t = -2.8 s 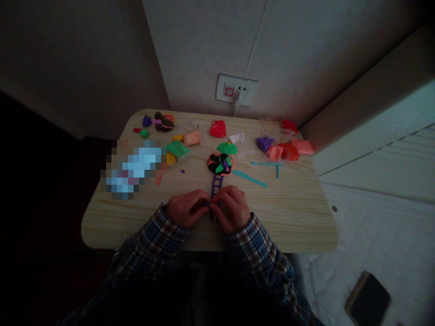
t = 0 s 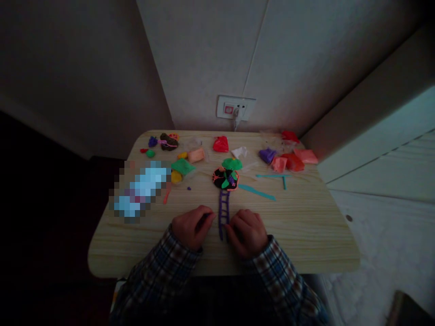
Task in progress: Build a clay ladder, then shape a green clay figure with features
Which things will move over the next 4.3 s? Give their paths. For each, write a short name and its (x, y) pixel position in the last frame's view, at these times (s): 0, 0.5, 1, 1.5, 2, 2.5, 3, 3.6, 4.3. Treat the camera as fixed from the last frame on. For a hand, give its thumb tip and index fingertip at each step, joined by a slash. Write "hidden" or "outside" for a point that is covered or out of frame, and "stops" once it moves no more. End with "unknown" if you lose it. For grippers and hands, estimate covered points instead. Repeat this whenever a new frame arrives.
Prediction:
small lump of purple clay: hidden (207, 215) (206, 215) (215, 219) (217, 221) (214, 223) (215, 219) stops
left hand: (212, 214)/(212, 217) (213, 213)/(212, 216) (213, 213)/(212, 216) (217, 220)/(217, 218) (224, 224)/(220, 221) (222, 224)/(220, 221) (220, 220)/(218, 220) stops
right hand: (227, 223)/(230, 231) (233, 220)/(233, 230) (241, 225)/(235, 233) (225, 219)/(223, 222) (225, 220)/(223, 227) (221, 221)/(223, 230) (234, 213)/(232, 218) (242, 208)/(242, 222) (233, 210)/(235, 213)

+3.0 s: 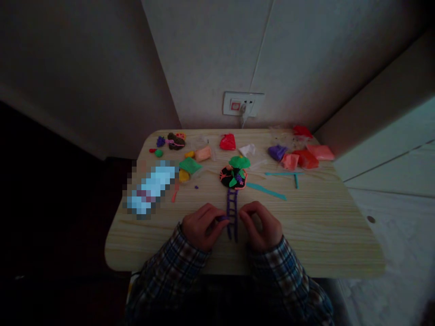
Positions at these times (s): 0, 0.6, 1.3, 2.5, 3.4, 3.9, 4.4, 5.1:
right hand: (242, 212)/(240, 217) (250, 207)/(251, 221) (241, 209)/(243, 212) (238, 207)/(239, 215) (241, 203)/(241, 213) (225, 219)/(230, 226) (231, 218)/(231, 228) (236, 209)/(235, 211)

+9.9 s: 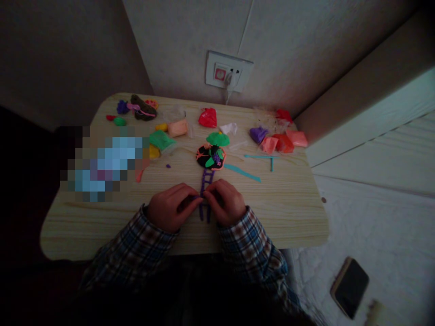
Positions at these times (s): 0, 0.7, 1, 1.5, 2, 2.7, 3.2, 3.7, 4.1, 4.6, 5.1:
left hand: (201, 198)/(197, 201) (201, 198)/(197, 200) (201, 198)/(197, 200) (202, 198)/(198, 200) (201, 198)/(197, 200) (202, 198)/(197, 201) (202, 200)/(199, 199) (202, 201)/(197, 199) (196, 195)/(194, 193) stops
right hand: (204, 192)/(205, 197) (205, 192)/(206, 198) (205, 192)/(206, 198) (205, 192)/(206, 198) (204, 192)/(205, 198) (205, 192)/(206, 198) (206, 192)/(209, 202) (213, 189)/(212, 196) (213, 191)/(213, 202) (200, 209)/(196, 208) (202, 209)/(197, 210)

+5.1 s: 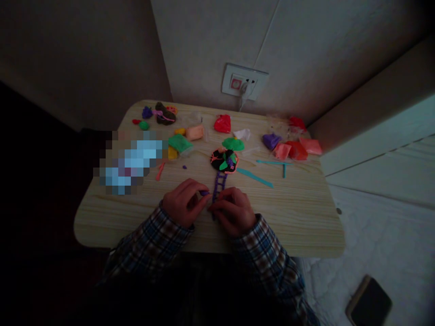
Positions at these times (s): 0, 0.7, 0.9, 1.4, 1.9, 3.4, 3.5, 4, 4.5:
right hand: (215, 209)/(210, 210) (219, 210)/(210, 209) (219, 210)/(210, 209) (223, 213)/(210, 212) (228, 203)/(217, 199) (220, 207)/(220, 209) (218, 208)/(218, 210) (218, 208)/(218, 213) (223, 218)/(215, 218)

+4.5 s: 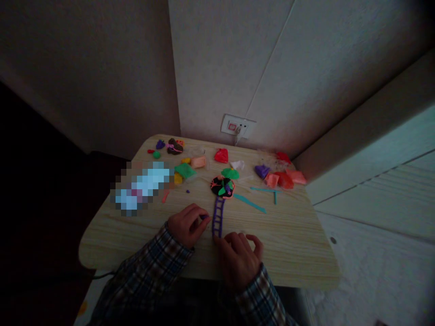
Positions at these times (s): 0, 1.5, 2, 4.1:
clay tree sculpture with black base and purple ladder: (222, 189) (234, 175) hidden (209, 151)
small lump of purple clay: (204, 217) (185, 191) (124, 179) (183, 93)
left hand: (209, 218)/(208, 220) (192, 180)/(204, 197) (143, 160)/(129, 201) (188, 92)/(195, 90)
right hand: (223, 241)/(215, 241) (244, 148)/(242, 143) unknown

